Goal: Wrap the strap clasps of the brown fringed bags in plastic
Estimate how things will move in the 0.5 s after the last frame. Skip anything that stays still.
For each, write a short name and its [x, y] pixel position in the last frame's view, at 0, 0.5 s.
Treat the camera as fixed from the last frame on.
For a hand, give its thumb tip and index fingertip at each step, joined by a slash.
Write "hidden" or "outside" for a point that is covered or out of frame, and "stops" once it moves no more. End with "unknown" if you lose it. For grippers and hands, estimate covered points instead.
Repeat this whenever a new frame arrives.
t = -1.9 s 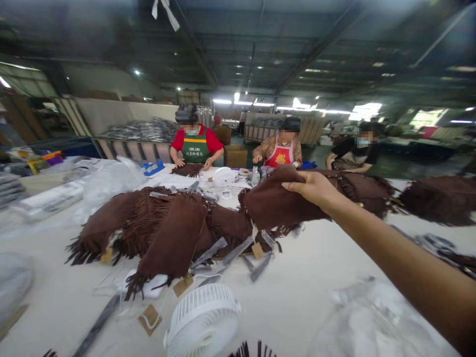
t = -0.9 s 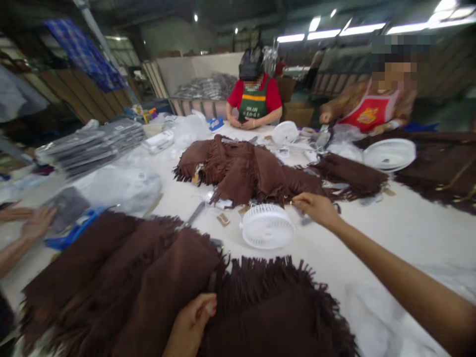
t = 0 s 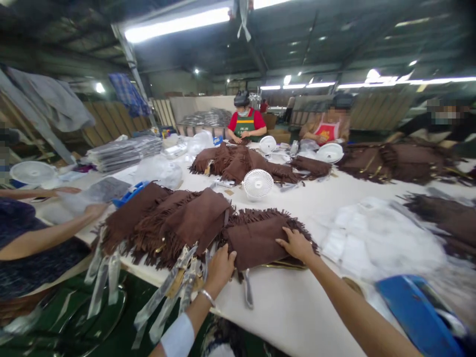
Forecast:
left hand: [233, 253]/[228, 246] [227, 271]/[230, 266]
right hand: [279, 238]/[284, 228] [268, 279]/[267, 278]

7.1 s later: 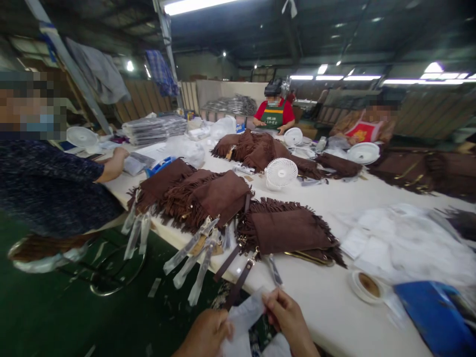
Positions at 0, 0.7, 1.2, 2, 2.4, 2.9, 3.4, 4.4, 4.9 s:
clear plastic sleeve: [246, 312] [215, 328] [204, 347] [214, 316] [216, 306] [220, 313] [212, 322] [196, 345] [196, 341]
left hand: [237, 323]/[228, 343] [180, 348]/outside outside [212, 315]/[204, 334] [209, 300]/[206, 321] [214, 329]/[205, 332] [198, 328]/[194, 348] outside unknown
right hand: [264, 293]/[270, 308] [253, 290]/[257, 307] [239, 302]/[241, 317] [231, 285]/[236, 298] [232, 292]/[233, 293] [231, 301]/[235, 316] [232, 298]/[237, 315] [229, 304]/[235, 323] [234, 299]/[238, 317]

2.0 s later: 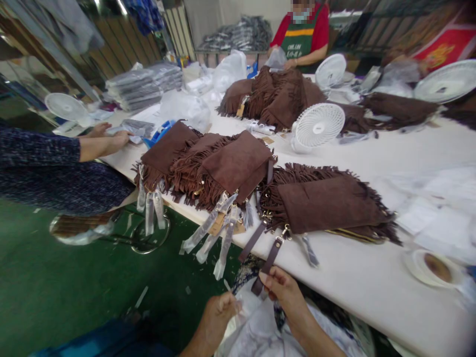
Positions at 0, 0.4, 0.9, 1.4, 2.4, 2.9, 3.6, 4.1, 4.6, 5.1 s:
clear plastic sleeve: [244, 302] [245, 291] [250, 298] [243, 307] [228, 323] [227, 320] [233, 306] [235, 312] [236, 295] [234, 295]
left hand: [243, 302]/[235, 316] [236, 286]/[235, 304] [246, 318]/[236, 314] [229, 316]/[227, 328] [199, 344]/outside unknown
right hand: [261, 273]/[268, 284] [263, 279]/[262, 276] [261, 287]/[268, 300] [263, 284]/[270, 299] [259, 287]/[266, 304] [264, 282]/[270, 299] [241, 300]/[256, 314] [244, 305]/[249, 316] [249, 276]/[250, 275] [250, 270]/[254, 279]

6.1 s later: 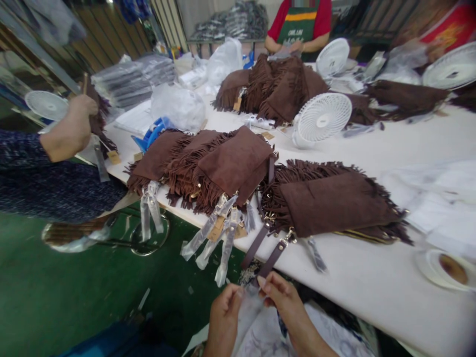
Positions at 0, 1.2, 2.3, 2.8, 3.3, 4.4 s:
clear plastic sleeve: [248, 300] [250, 303] [264, 306] [267, 313] [268, 316] [255, 306]
left hand: [243, 290]/[245, 301] [252, 299]/[248, 304] [269, 278]/[269, 280] [270, 284]/[272, 284] unknown
right hand: [261, 279]/[266, 292] [283, 258]/[278, 264] [276, 313]/[271, 306] [280, 311]/[275, 313] [281, 315]/[278, 321] [297, 255]/[296, 251]

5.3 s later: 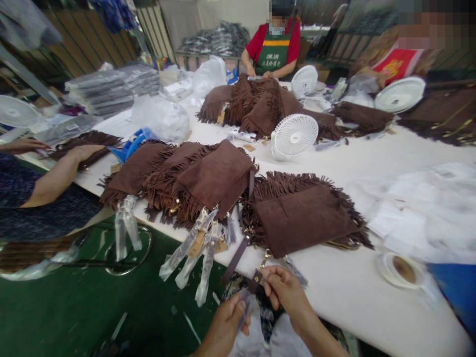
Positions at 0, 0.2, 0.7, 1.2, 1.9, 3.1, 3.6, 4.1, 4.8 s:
clear plastic sleeve: [245, 305] [248, 301] [254, 304] [258, 305] [257, 297] [255, 315] [263, 316] [262, 312] [256, 306]
left hand: [247, 298]/[251, 311] [252, 290]/[257, 303] [255, 282]/[262, 296] [258, 279]/[266, 292] [255, 272]/[263, 280] [274, 269]/[268, 274] [271, 271]/[263, 272] [273, 269]/[265, 271] [266, 262]/[264, 263]
right hand: [265, 269]/[264, 278] [266, 270]/[265, 278] [268, 272]/[266, 280] [271, 271]/[270, 281] [268, 275]/[264, 276] [262, 289]/[258, 292] [268, 289]/[257, 293] [273, 294]/[273, 304] [270, 283]/[270, 293]

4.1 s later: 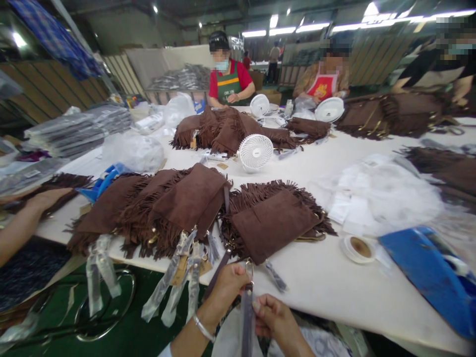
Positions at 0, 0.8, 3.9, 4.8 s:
clear plastic sleeve: [247, 322] [240, 317] [225, 298] [227, 299]
left hand: [253, 276]/[246, 280] [245, 270]/[243, 272] [229, 298]/[229, 310] [230, 293]/[230, 304]
right hand: [255, 300]/[259, 312] [249, 289]/[252, 301] [244, 267]/[230, 262] [238, 270]/[242, 269]

